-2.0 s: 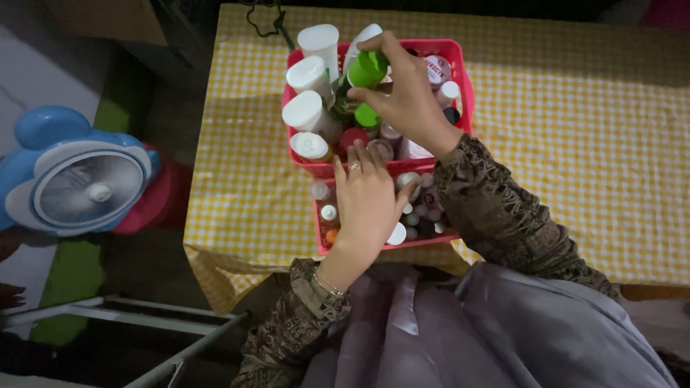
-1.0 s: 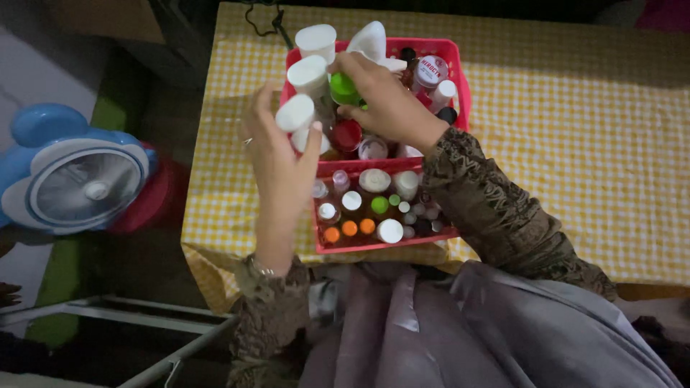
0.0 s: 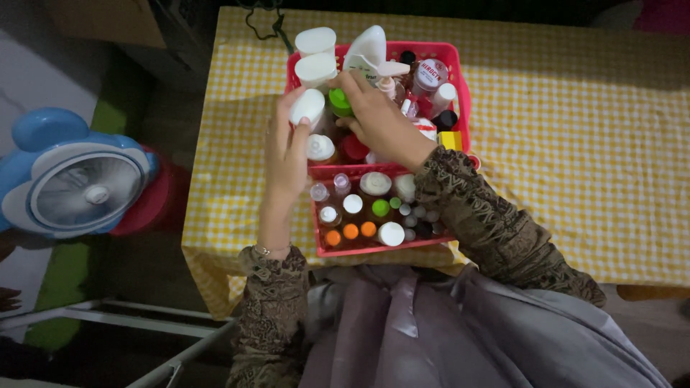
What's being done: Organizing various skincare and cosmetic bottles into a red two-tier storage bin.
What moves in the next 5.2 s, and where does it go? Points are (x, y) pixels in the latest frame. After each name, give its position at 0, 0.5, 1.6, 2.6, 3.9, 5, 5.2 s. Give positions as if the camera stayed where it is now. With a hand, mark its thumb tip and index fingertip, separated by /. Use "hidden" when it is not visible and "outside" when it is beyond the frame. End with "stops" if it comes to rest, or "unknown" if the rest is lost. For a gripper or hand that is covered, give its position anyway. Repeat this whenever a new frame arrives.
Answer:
dark bottle with green cap: (340, 106) (337, 92) (355, 82) stops
white lotion bottle: (309, 112) (303, 108) (308, 100) (308, 96) hidden (308, 105) (314, 104)
left hand: (306, 123)/(305, 90) (310, 115)/(298, 85) (314, 114)/(298, 65) (312, 111)/(308, 69) (343, 71)/(323, 23) (308, 114)/(296, 61) (338, 138)/(318, 91)
right hand: (346, 121)/(333, 84) (337, 118)/(338, 87) (344, 121)/(345, 111) (343, 119)/(344, 100) (346, 117)/(347, 96) (367, 90)/(357, 83) (351, 116)/(347, 112)

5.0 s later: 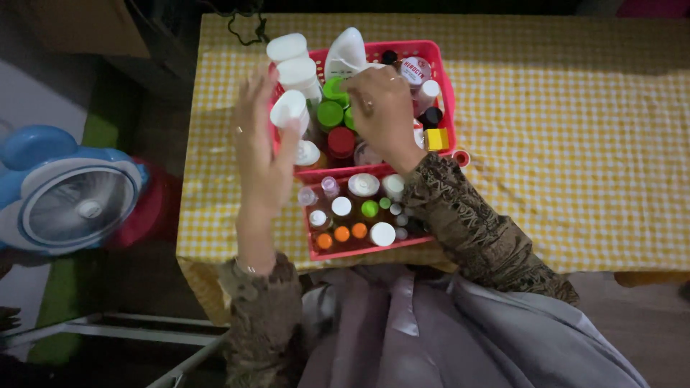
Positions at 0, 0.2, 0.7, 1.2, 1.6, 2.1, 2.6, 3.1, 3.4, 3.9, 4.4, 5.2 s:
left hand: (293, 123)/(278, 72) (325, 146)/(303, 100) (328, 150)/(280, 111) (324, 144)/(284, 108) (321, 109)/(294, 59) (337, 118)/(332, 95) (340, 134)/(323, 132) (340, 135)/(321, 134) (339, 133)/(320, 137) (332, 134)/(341, 103) (332, 117)/(352, 79) (281, 120)/(266, 87)
right hand: (354, 96)/(343, 90) (339, 122)/(335, 119) (329, 132)/(308, 78) (387, 82)/(371, 54) (375, 89)/(368, 81) (370, 102)/(359, 91) (362, 107)/(349, 92) (362, 110)/(349, 100) (369, 117)/(361, 115) (367, 156)/(350, 142) (357, 148)/(341, 142) (350, 147)/(340, 136)

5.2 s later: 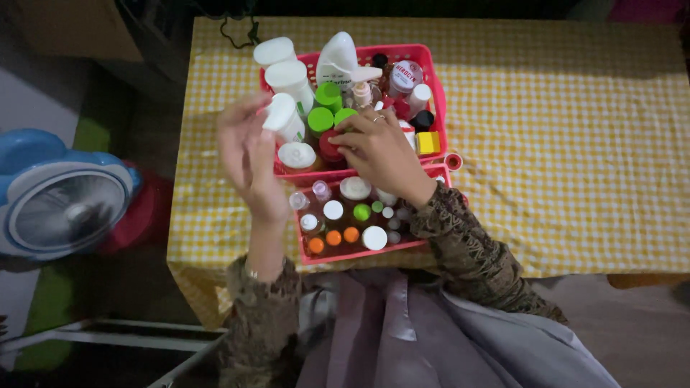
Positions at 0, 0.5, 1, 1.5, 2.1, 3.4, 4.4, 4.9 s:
dark bottle with green cap: (329, 97) (329, 97) (329, 97) (329, 97) hidden (314, 102) (336, 69) (459, 167)
white lotion bottle: (285, 119) (282, 115) (283, 115) (286, 113) (288, 110) (286, 120) (298, 119) (301, 113)
left hand: (273, 129)/(256, 95) (297, 114)/(254, 71) (295, 124)/(278, 94) (307, 120)/(280, 74) (300, 96)/(280, 49) (283, 127)/(273, 102) (300, 135)/(291, 100) (294, 145)/(267, 104)
right hand: (344, 152)/(334, 142) (344, 142)/(332, 130) (305, 97)/(295, 57) (308, 87)/(301, 64) (315, 88)/(301, 69) (322, 104)/(321, 83) (393, 64)/(400, 4) (515, 160)/(521, 120)

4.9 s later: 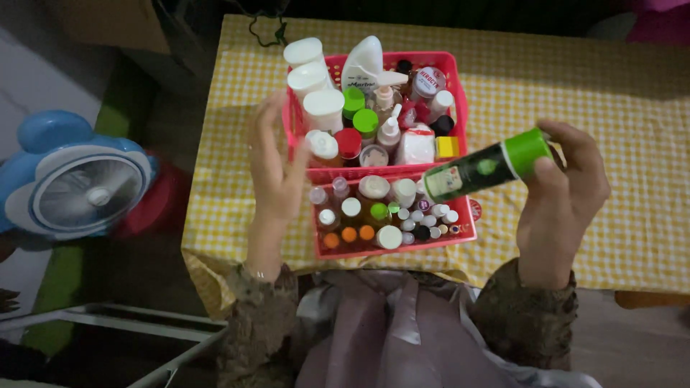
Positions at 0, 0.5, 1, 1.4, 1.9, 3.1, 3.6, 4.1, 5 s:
dark bottle with green cap: (485, 167) (517, 201) (521, 205) (523, 204) (513, 193) (342, 125) (424, 108) (403, 127) (398, 134)
white lotion bottle: (325, 113) (325, 113) (325, 113) (325, 113) (325, 113) (325, 113) (325, 113) (340, 107) (337, 110)
amber bottle with white cap: (325, 149) (325, 149) (325, 149) (325, 149) (325, 149) (325, 149) (311, 135) hidden hidden
left hand: (315, 140)/(292, 98) (353, 154)/(352, 117) (372, 120)/(376, 95) (363, 115)/(360, 101) (361, 150)/(346, 148) (374, 178)/(362, 157) (361, 160)/(362, 124) (332, 132)/(350, 99) (334, 148)/(339, 91)
right hand: (538, 166)/(546, 126) (572, 204)/(583, 173) (570, 211)/(590, 182) (568, 210)/(587, 181) (569, 205)/(576, 167) (337, 142)/(329, 93) (427, 118)/(461, 71) (395, 141)/(422, 93) (394, 155)/(405, 113)

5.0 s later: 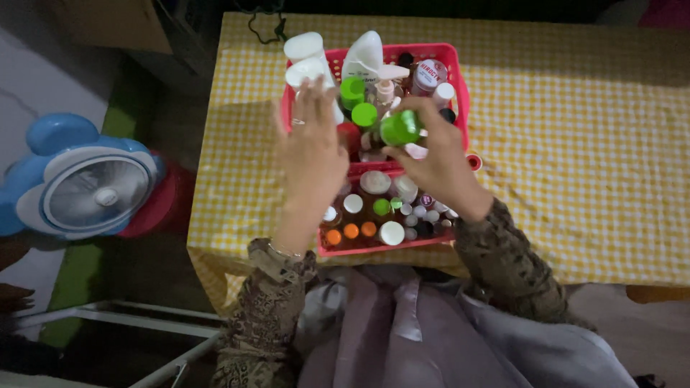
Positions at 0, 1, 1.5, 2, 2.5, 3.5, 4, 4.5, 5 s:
dark bottle with green cap: (391, 131) (477, 141) (370, 76) (333, 55) (335, 61) (337, 57) (343, 61) (350, 59) (425, 47)
white lotion bottle: (329, 108) (307, 104) stops
left hand: (328, 146)/(331, 88) (359, 131)/(356, 116) (361, 135)/(353, 110) (368, 135)/(355, 110) (358, 138)/(353, 112) (367, 137)/(354, 114) (376, 135)/(353, 110) (378, 136)/(352, 104) (382, 135)/(363, 92)
right hand: (387, 153)/(398, 110) (474, 169)/(536, 137) (376, 102)/(385, 53) (340, 79)/(332, 28) (340, 81)/(334, 42) (336, 68)/(340, 45) (337, 73)/(342, 53) (348, 60)/(359, 36) (446, 36)/(474, 14)

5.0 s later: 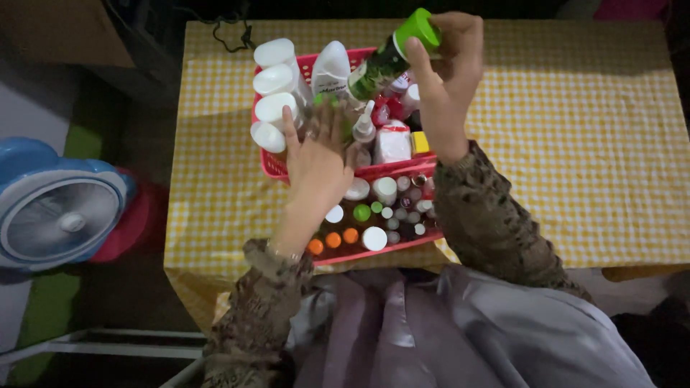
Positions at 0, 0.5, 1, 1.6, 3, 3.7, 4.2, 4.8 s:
dark bottle with green cap: (390, 58) (335, 91) (477, 83) (492, 157) (486, 159) stops
white lotion bottle: (279, 111) (279, 111) (279, 111) (279, 111) (114, 103) (244, 176) (245, 191) (237, 150)
amber bottle with white cap: (272, 140) (272, 140) (272, 140) (272, 140) (169, 160) (226, 202) (230, 209) (219, 226)
left hand: (357, 144)/(335, 102) (290, 144)/(253, 91) (292, 178)/(250, 132) (311, 224)/(274, 187) (130, 131)/(20, 97) (264, 179)/(218, 163) (263, 191)/(203, 165) (240, 204)/(210, 204)
right hand: (410, 46)/(434, 25) (351, 92)/(373, 75) (506, 90)/(541, 69) (495, 158)/(526, 141) (470, 186)/(496, 163) (435, 185)/(463, 163) (289, 197)/(230, 184) (282, 145)/(237, 92)

